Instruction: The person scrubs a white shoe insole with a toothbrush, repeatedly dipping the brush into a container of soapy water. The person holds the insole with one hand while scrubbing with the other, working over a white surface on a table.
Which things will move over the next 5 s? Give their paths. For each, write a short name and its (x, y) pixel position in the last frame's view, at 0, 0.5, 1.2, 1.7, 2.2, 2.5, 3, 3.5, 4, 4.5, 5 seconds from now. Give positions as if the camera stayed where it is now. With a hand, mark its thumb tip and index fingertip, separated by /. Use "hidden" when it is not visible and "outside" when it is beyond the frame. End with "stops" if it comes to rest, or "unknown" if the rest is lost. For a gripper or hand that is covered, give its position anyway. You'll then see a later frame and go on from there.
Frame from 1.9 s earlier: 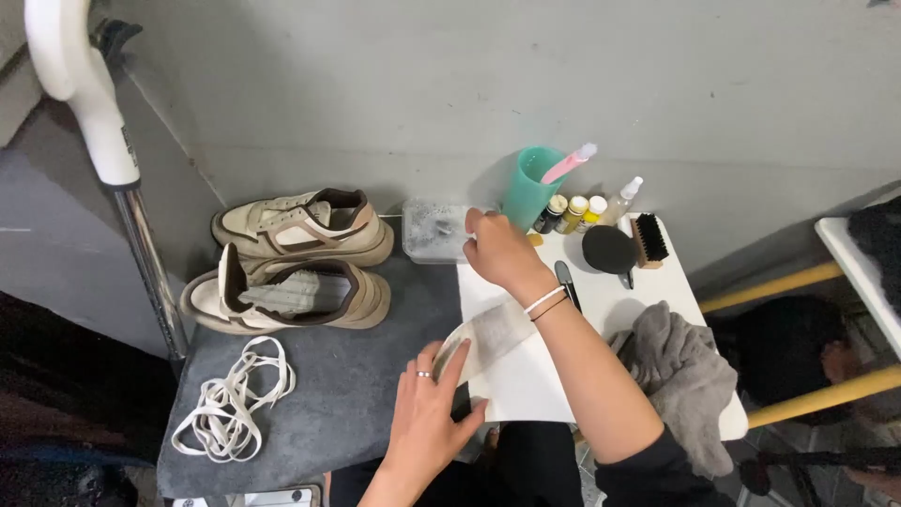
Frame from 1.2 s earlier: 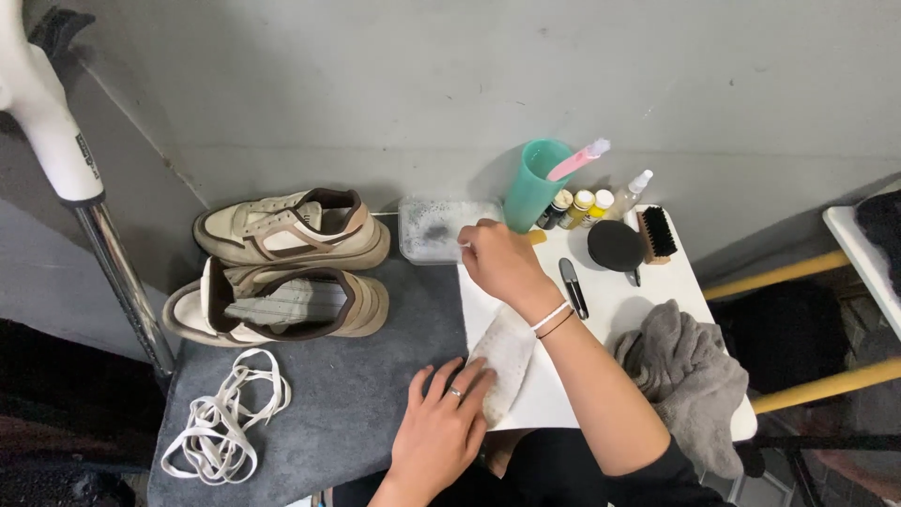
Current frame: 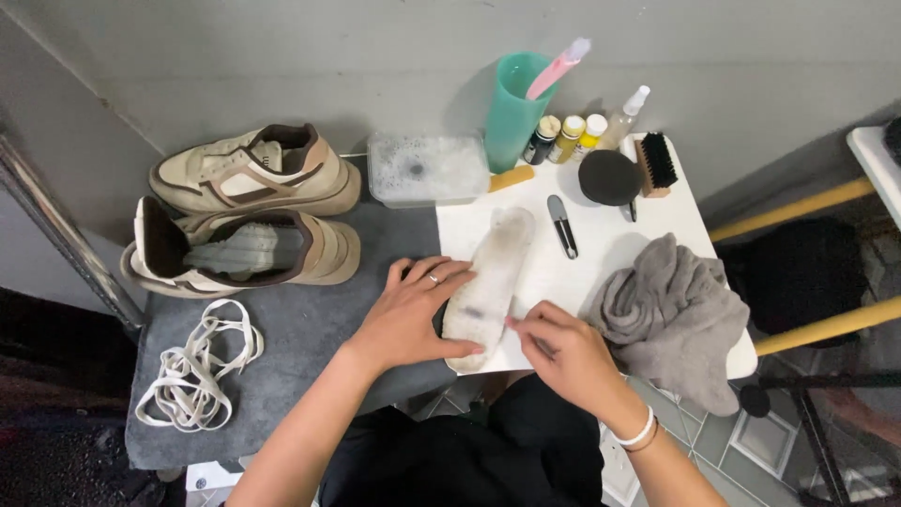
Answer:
white toothbrush with gray head: (503, 321) (510, 309) (505, 293) (498, 301) (488, 310) (492, 291) (477, 320) (491, 293) (491, 290) (478, 314) (489, 290)
right hand: (522, 335)/(510, 336) (529, 324)/(517, 327) (526, 311)/(516, 315) (522, 318)/(502, 321) (512, 319)/(491, 324) (520, 306)/(502, 314) (502, 326)/(490, 333) (516, 307)/(497, 311) (517, 307)/(493, 305) (507, 318)/(484, 321) (518, 306)/(494, 303)

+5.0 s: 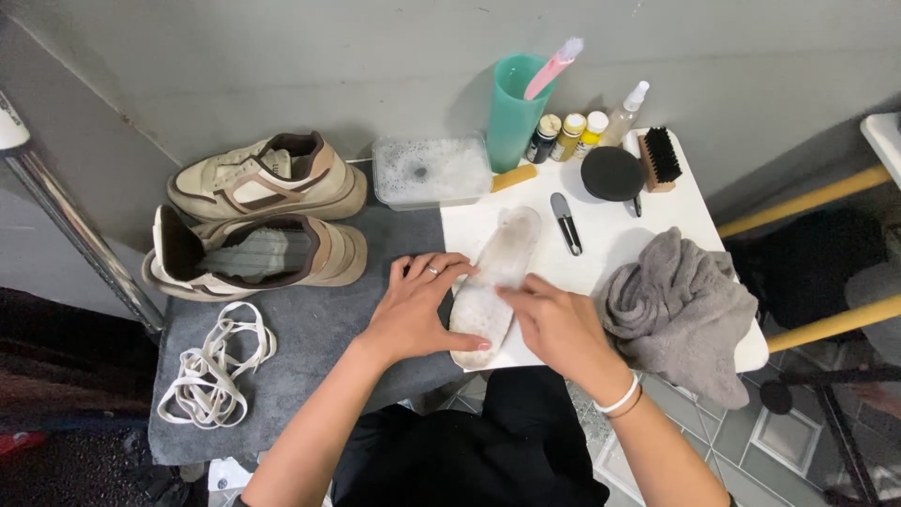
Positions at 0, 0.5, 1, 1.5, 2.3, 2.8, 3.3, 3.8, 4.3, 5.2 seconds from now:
white toothbrush with gray head: (493, 289) (488, 298) (489, 300) (506, 296) (494, 308) (501, 303) (505, 309) (502, 311) (493, 309) (453, 168)
left hand: (487, 350)/(473, 276) (487, 350)/(473, 276) (485, 351)/(473, 276) (487, 350)/(473, 276) (491, 354)/(479, 275) (417, 387)/(407, 401) (348, 389)/(345, 389) (347, 375)/(338, 381) (378, 414)/(374, 404) (479, 336)/(500, 285)
right hand: (521, 304)/(497, 301) (517, 312)/(490, 306) (516, 316)/(495, 314) (527, 310)/(512, 312) (514, 321)/(502, 323) (520, 316)/(505, 305) (525, 319)/(514, 313) (521, 323)/(512, 314) (512, 320)/(501, 313) (472, 178)/(469, 186)

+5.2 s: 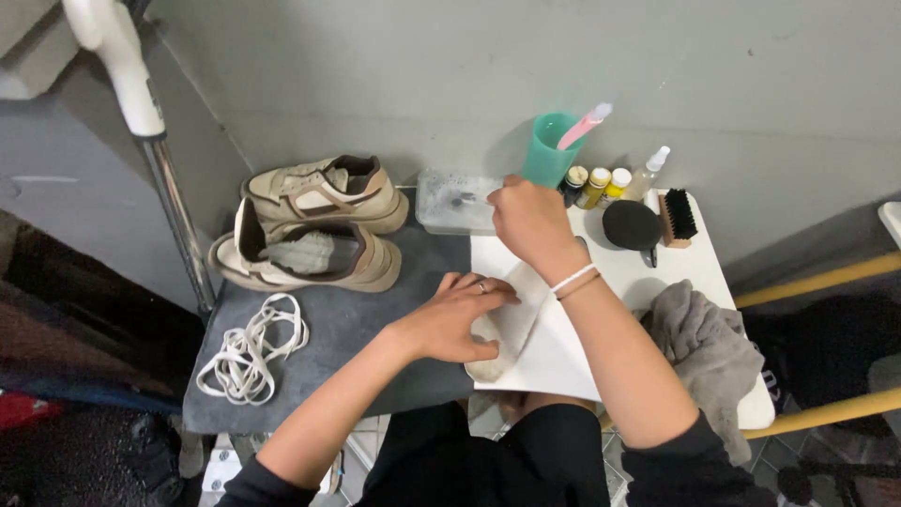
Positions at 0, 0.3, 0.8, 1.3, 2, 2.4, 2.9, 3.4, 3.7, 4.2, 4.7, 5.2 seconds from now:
white toothbrush with gray head: (487, 199) (476, 201) (546, 284) (518, 343) (530, 319) (522, 339) (536, 331) (525, 351) (540, 334) (513, 365) (532, 328) (530, 331)
left hand: (493, 349)/(517, 305) (493, 334)/(508, 293) (497, 353)/(503, 284) (504, 361)/(514, 285) (493, 379)/(501, 291) (488, 381)/(505, 292) (487, 380)/(507, 292) stops
right hand: (503, 210)/(499, 217) (492, 210)/(483, 212) (568, 299)/(552, 290) (536, 361)/(521, 348) (548, 339)/(542, 343) (538, 359)/(529, 360) (553, 348)/(546, 342) (541, 370)/(526, 359) (556, 356)/(544, 352) (538, 379)/(523, 380) (553, 352)/(544, 351) (547, 348)/(532, 333)

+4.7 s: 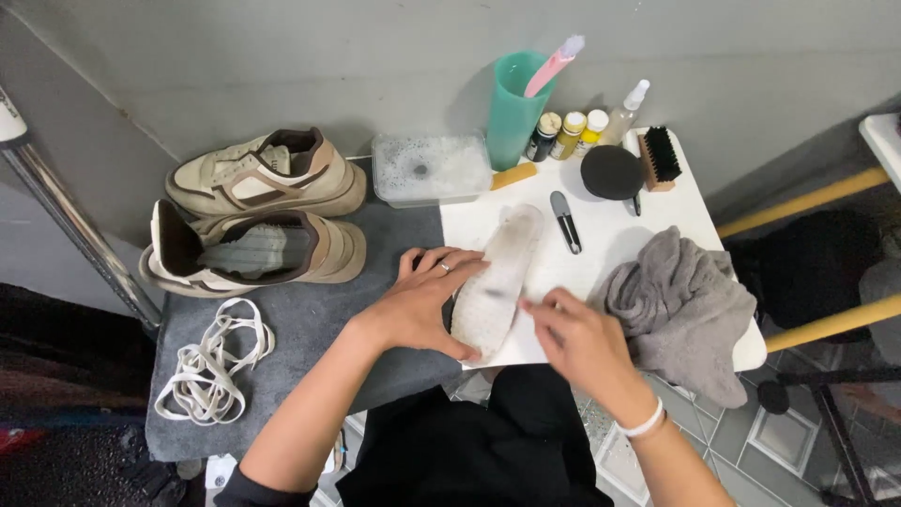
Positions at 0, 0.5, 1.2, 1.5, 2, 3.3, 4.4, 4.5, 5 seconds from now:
white shoe insole: (497, 284) (497, 283) (497, 293) (506, 297) (472, 311) stops
white toothbrush with gray head: (515, 300) (513, 303) (514, 330) (536, 330) (540, 303) (501, 324) (501, 302) (469, 319) (507, 276)
left hand: (477, 364)/(483, 268) (475, 363)/(489, 266) (497, 254)/(536, 251) (521, 253)/(525, 245) (434, 309)/(457, 283) (462, 346)/(430, 309) (463, 349)/(428, 310) (462, 347)/(430, 308) (470, 347)/(437, 308)
right hand: (540, 323)/(530, 323) (533, 320)/(516, 305) (540, 347)/(523, 333) (559, 350)/(542, 334) (562, 334)/(547, 307) (519, 348)/(504, 329) (525, 324)/(505, 301) (500, 345)/(481, 321) (535, 301)/(515, 278)

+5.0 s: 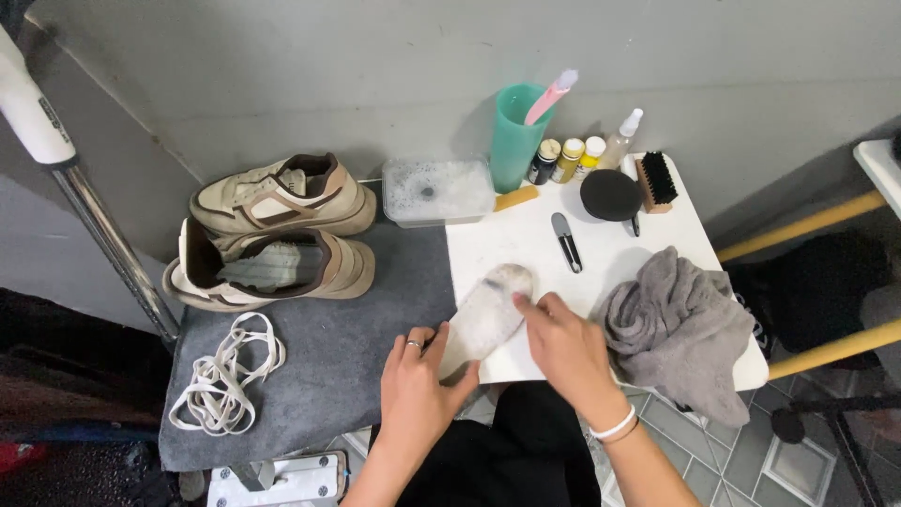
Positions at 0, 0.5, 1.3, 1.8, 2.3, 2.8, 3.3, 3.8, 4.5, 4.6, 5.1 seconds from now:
white toothbrush with gray head: (510, 293) (498, 307) (467, 186) (462, 179) (486, 211) (524, 294) (490, 315) (508, 295) (500, 321) (499, 326) (530, 307)
right hand: (537, 318)/(518, 295) (527, 322)/(502, 304) (503, 199)/(496, 211) (483, 187)/(473, 191) (502, 223)/(489, 214) (542, 316)/(530, 301) (513, 335)/(499, 317) (532, 313)/(516, 299) (523, 346)/(505, 324) (523, 345)/(505, 327) (551, 329)/(535, 309)

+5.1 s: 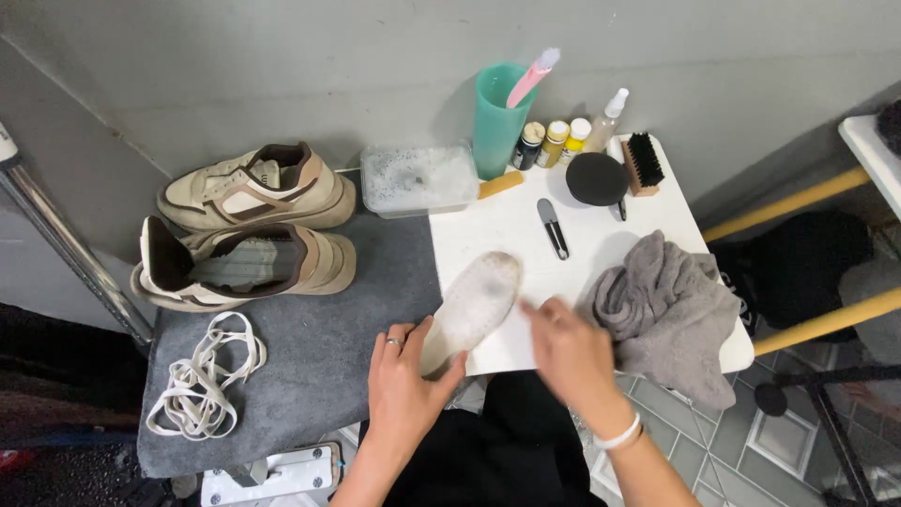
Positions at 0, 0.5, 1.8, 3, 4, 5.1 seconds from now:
white toothbrush with gray head: (515, 299) (499, 328) (515, 327) (515, 313) (523, 305) (522, 304)
right hand: (537, 320)/(521, 300) (521, 353)/(505, 330) (536, 351)/(519, 328) (546, 338)/(523, 316) (558, 328)/(536, 307) (555, 328)/(532, 307)

